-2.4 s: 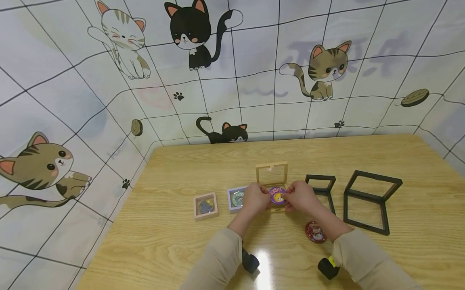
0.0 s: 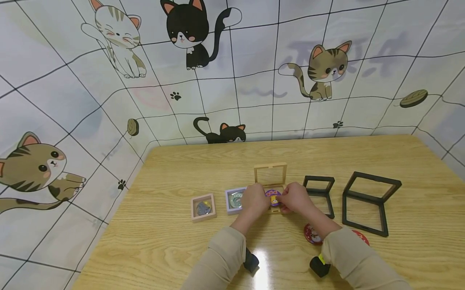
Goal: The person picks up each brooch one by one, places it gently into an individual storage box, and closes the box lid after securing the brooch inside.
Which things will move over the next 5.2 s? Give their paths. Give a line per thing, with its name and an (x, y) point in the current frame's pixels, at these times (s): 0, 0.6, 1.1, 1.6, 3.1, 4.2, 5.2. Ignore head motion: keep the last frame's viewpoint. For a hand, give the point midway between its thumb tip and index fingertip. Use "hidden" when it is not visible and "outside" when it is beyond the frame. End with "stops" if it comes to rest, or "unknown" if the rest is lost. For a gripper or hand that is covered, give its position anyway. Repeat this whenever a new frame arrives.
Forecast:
left hand: (268, 201) (260, 186) (259, 172) (265, 177) (268, 199) (269, 200) (279, 212)
right hand: (282, 200) (286, 203) (288, 216) (289, 213) (289, 211) (289, 212) (307, 219)

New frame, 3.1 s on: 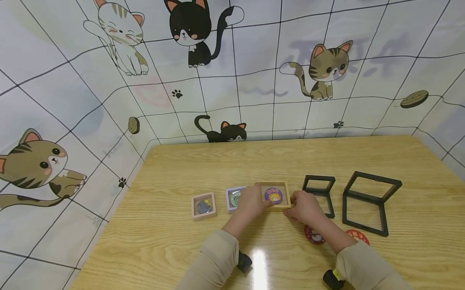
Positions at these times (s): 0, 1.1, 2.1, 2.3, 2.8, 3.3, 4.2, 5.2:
dark red brooch with white figure: (315, 234) (315, 234) (315, 234) (315, 234) (315, 233) (315, 232) (317, 223) (319, 205)
left hand: (269, 197) (270, 198) (280, 210) (295, 219) (307, 236) (306, 236) (313, 222) (314, 207)
right hand: (290, 209) (290, 210) (308, 217) (320, 222) (327, 237) (326, 239) (330, 228) (331, 211)

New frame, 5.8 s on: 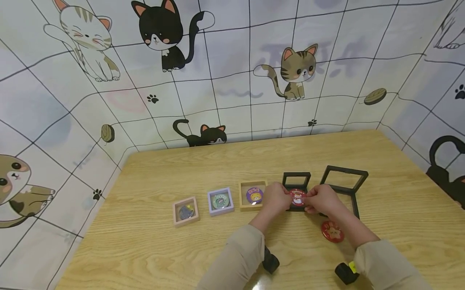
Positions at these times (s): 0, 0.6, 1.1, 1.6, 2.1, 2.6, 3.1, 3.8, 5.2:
left hand: (292, 200) (291, 200) (291, 201) (291, 201) (292, 200) (292, 201) (294, 199) (291, 178) (295, 188)

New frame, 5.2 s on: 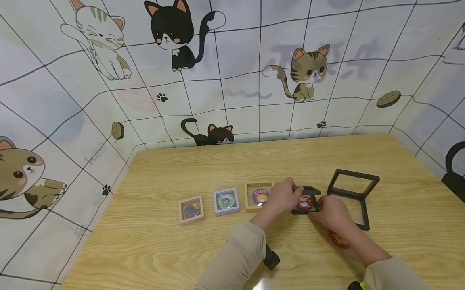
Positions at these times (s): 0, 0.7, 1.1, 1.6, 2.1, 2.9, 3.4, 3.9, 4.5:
left hand: (302, 191) (300, 199) (301, 201) (303, 202) (303, 202) (304, 203) (314, 210) (330, 232) (332, 239)
right hand: (317, 213) (318, 214) (317, 214) (318, 214) (317, 214) (319, 216) (338, 222) (353, 237) (351, 239)

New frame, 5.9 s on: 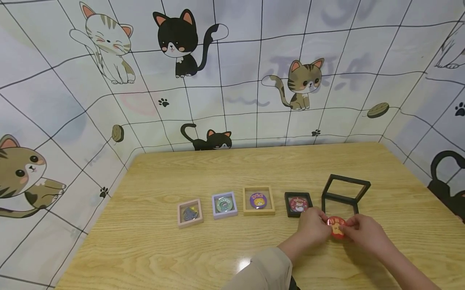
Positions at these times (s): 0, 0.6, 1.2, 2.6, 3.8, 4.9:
red brooch with yellow star: (336, 227) (340, 221) (340, 213) stops
left hand: (331, 227) (334, 220) (335, 214) (337, 215) (337, 217) (334, 197)
right hand: (347, 228) (350, 222) (350, 215) stops

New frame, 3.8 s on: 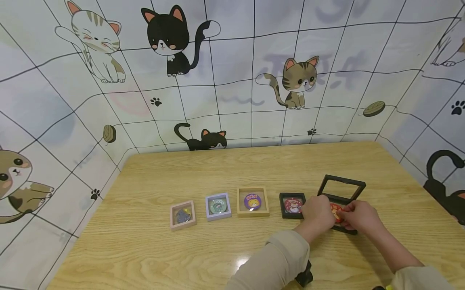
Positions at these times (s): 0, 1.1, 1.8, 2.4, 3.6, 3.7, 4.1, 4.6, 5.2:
large black display box: (339, 202) (339, 202) (338, 202) (338, 204) (338, 210) (338, 211) (338, 212) (335, 212) hidden
left hand: (332, 218) (329, 198) (335, 181) (336, 184) (332, 206) (332, 207) (332, 210) (335, 220) unknown

